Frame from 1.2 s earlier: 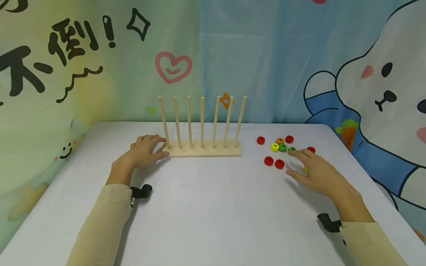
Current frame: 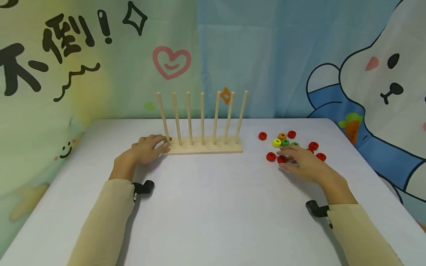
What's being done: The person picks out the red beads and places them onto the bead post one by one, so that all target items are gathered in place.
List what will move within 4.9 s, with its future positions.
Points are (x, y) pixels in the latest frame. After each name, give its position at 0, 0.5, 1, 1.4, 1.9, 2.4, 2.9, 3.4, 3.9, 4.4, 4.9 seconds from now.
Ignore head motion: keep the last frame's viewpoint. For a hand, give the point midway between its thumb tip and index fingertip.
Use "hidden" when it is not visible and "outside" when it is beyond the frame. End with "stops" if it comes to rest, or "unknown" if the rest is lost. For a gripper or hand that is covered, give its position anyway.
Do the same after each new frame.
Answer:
red wooden bead: (282, 160) (282, 160) (282, 161) (281, 155) (276, 153) (259, 143) (248, 136) (234, 132) (227, 129) (214, 125) (207, 121)
right hand: (282, 159) (283, 162) (284, 161) (282, 157) (273, 153) (259, 145) (248, 138) (235, 134) (227, 132) (215, 129) (206, 125)

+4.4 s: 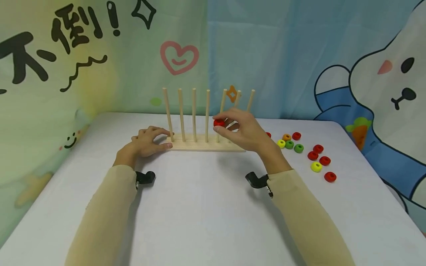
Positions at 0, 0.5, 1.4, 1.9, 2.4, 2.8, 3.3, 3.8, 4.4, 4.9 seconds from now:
red wooden bead: (219, 123) (211, 118) (184, 109) (172, 99) (167, 90) (165, 88) (166, 93) (172, 139) stops
right hand: (220, 127) (211, 122) (185, 114) (173, 103) (169, 93) (166, 90) (167, 88) (167, 88) (175, 95) (183, 106)

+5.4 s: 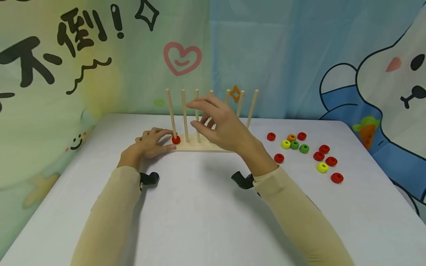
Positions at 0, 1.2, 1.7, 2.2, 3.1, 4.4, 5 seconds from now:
right hand: (195, 116) (239, 138) (253, 136) (267, 136) (283, 144) (282, 154) (282, 159)

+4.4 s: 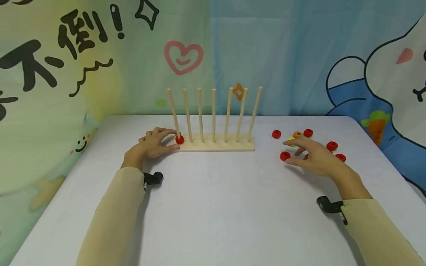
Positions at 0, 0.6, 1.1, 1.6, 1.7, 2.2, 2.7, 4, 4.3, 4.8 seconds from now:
red wooden bead: (285, 156) (285, 156) (289, 154) (289, 150) (288, 150) (281, 148) (271, 146) (243, 134) (235, 132) (225, 128)
right hand: (288, 152) (288, 157) (289, 157) (287, 152) (286, 152) (279, 151) (271, 148) (241, 137) (235, 135) (224, 131)

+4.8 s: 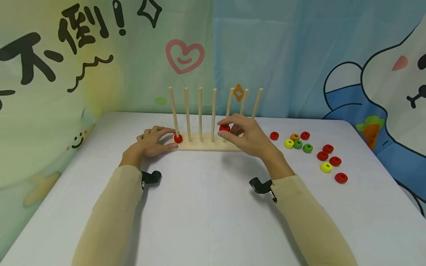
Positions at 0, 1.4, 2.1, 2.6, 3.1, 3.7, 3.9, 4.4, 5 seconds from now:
red wooden bead: (224, 129) (191, 116) (176, 97) (174, 86) (177, 134) stops
right hand: (224, 131) (190, 120) (176, 99) (173, 88) (170, 87) (177, 93) (182, 99) (203, 114) (229, 125)

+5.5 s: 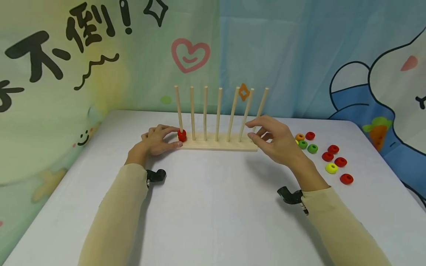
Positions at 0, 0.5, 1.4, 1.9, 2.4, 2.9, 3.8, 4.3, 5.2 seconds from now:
red wooden bead: (346, 179) (346, 179) (346, 179) (346, 179) (346, 179) (346, 179) (346, 179) (346, 179) (351, 171)
right hand: (253, 133) (267, 137) (291, 144) (307, 147) (322, 151) (332, 156) (337, 166) (339, 175) (342, 168)

